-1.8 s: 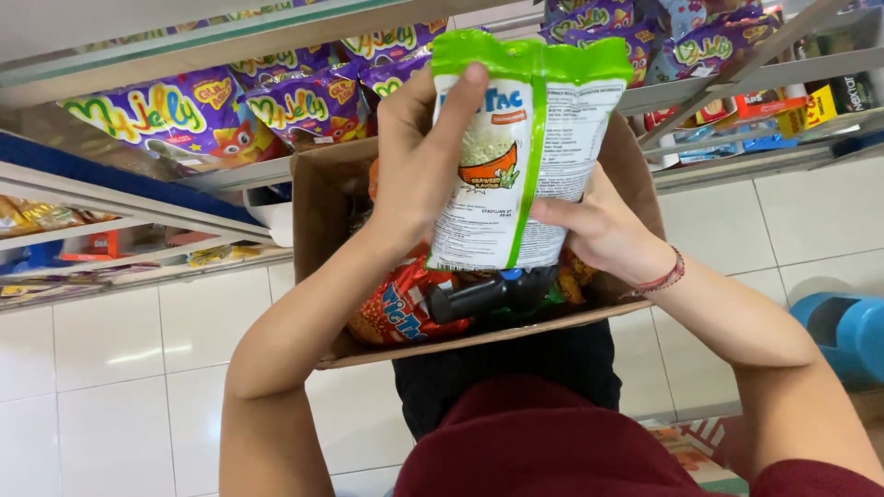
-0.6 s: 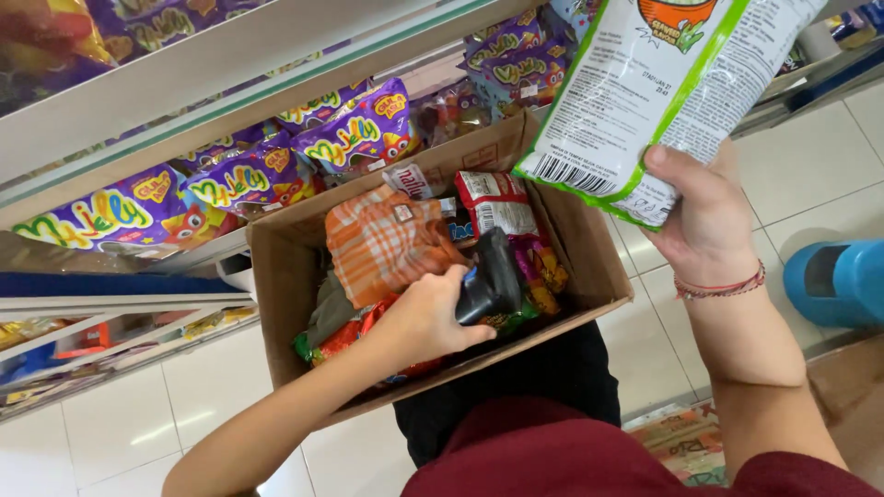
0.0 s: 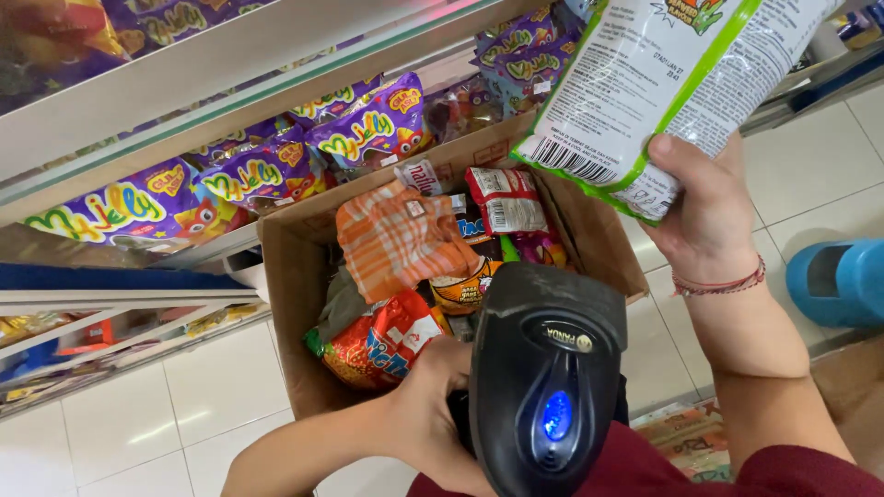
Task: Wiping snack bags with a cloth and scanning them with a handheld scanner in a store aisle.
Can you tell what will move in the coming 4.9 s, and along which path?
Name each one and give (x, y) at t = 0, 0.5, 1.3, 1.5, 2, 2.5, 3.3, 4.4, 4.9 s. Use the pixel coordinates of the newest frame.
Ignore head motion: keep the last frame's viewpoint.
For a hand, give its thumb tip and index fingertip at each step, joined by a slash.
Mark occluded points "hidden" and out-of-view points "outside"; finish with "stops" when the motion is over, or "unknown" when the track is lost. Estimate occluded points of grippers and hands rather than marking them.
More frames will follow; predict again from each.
green Tic Tac snack bag: (670, 69) (660, 71) (709, 46) (698, 61) (431, 122) outside outside outside outside
black handheld barcode scanner: (544, 380) (520, 385) (489, 286) (504, 303) (473, 312) stops
left hand: (517, 491)/(529, 407) (505, 495)/(507, 425) (467, 322)/(463, 284) (496, 314)/(493, 258) (462, 236)/(419, 123) outside outside outside outside
right hand: (658, 142)/(654, 76) (651, 145)/(642, 84) (646, 153)/(676, 78) (619, 180)/(653, 108) (509, 228)/(570, 23) outside outside outside outside

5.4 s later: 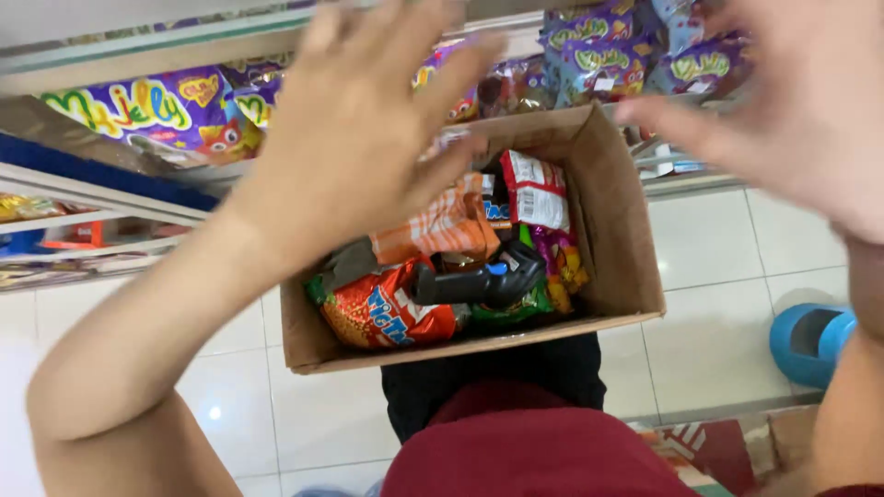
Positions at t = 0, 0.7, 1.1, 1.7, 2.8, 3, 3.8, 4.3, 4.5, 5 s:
red Kacang Garing peanut bag: (536, 192) (515, 186) (494, 123) (494, 94) (508, 144) (499, 131) (496, 184) (530, 121) (586, 88) (487, 139)
dark olive cloth: (351, 262) (351, 262) (351, 262) (351, 262) (250, 205) (505, 205) (472, 81) (498, 154) (432, 134) (465, 121)
left hand: (469, 170)/(473, 96) (460, 202)/(466, 141) (470, 123)/(454, 94) (400, 93)/(420, 94) (246, 217)/(253, 143) (480, 260)/(522, 180) (475, 168)/(497, 91) (478, 217)/(502, 162) (429, 183)/(440, 139) (487, 172)/(516, 107)
right hand: (607, 142)/(615, 14) (534, 201)/(542, 185) (589, 149)/(556, 83) (525, 127)/(510, 74) (563, 128)/(535, 101) (542, 176)/(500, 148) (568, 144)/(503, 133) (623, 74)/(522, 66) (715, 48)/(608, 8) (566, 114)/(492, 86)

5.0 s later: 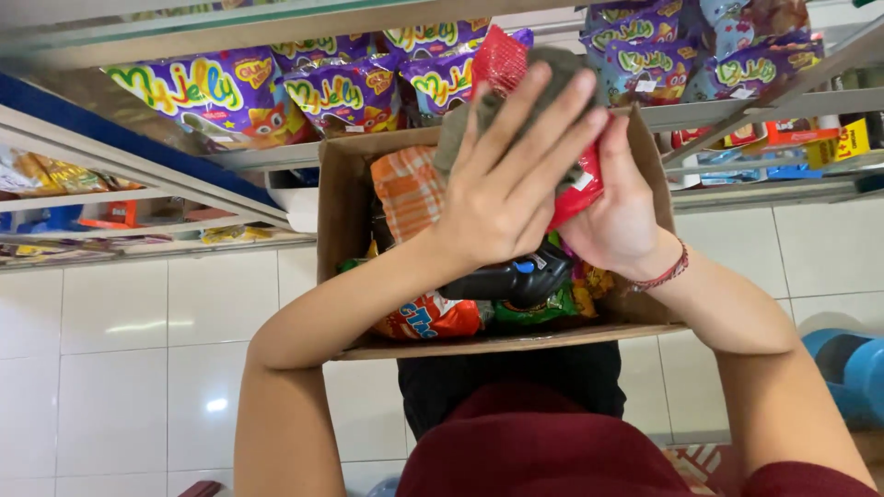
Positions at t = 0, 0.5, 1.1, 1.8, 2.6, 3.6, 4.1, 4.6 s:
red Kacang Garing peanut bag: (546, 138) (700, 81) (639, 99) (536, 127) (568, 134) (602, 119) (619, 100) hidden
dark olive cloth: (532, 117) (516, 192) (514, 150) (570, 137) (536, 231) (411, 254) (342, 267) (342, 267)
orange plaid cloth: (410, 193) (410, 193) (410, 193) (410, 193) (410, 193) (410, 193) (450, 150) (616, 109)
left hand: (543, 168)/(582, 108) (518, 192)/(548, 165) (513, 200)/(546, 165) (564, 192)/(589, 138) (537, 285)/(577, 265) (411, 258)/(416, 229) (415, 153)/(429, 144) (549, 212)/(552, 127)
right hand: (625, 121)/(554, 90) (854, 66)/(776, 21) (684, 97)/(624, 64) (610, 147)/(551, 126) (676, 103)/(582, 86) (708, 74)/(619, 45) (723, 88)/(644, 49) (532, 218)/(509, 192)

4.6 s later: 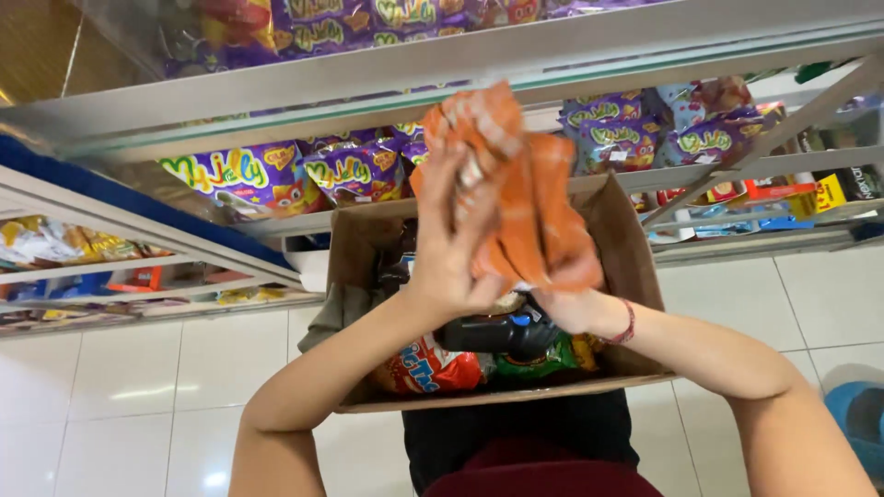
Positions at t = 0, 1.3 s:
orange plaid cloth: (508, 191) (446, 160)
left hand: (522, 262)/(515, 193) (498, 224)/(424, 145)
right hand: (515, 269)/(495, 247) (660, 183)/(592, 133)

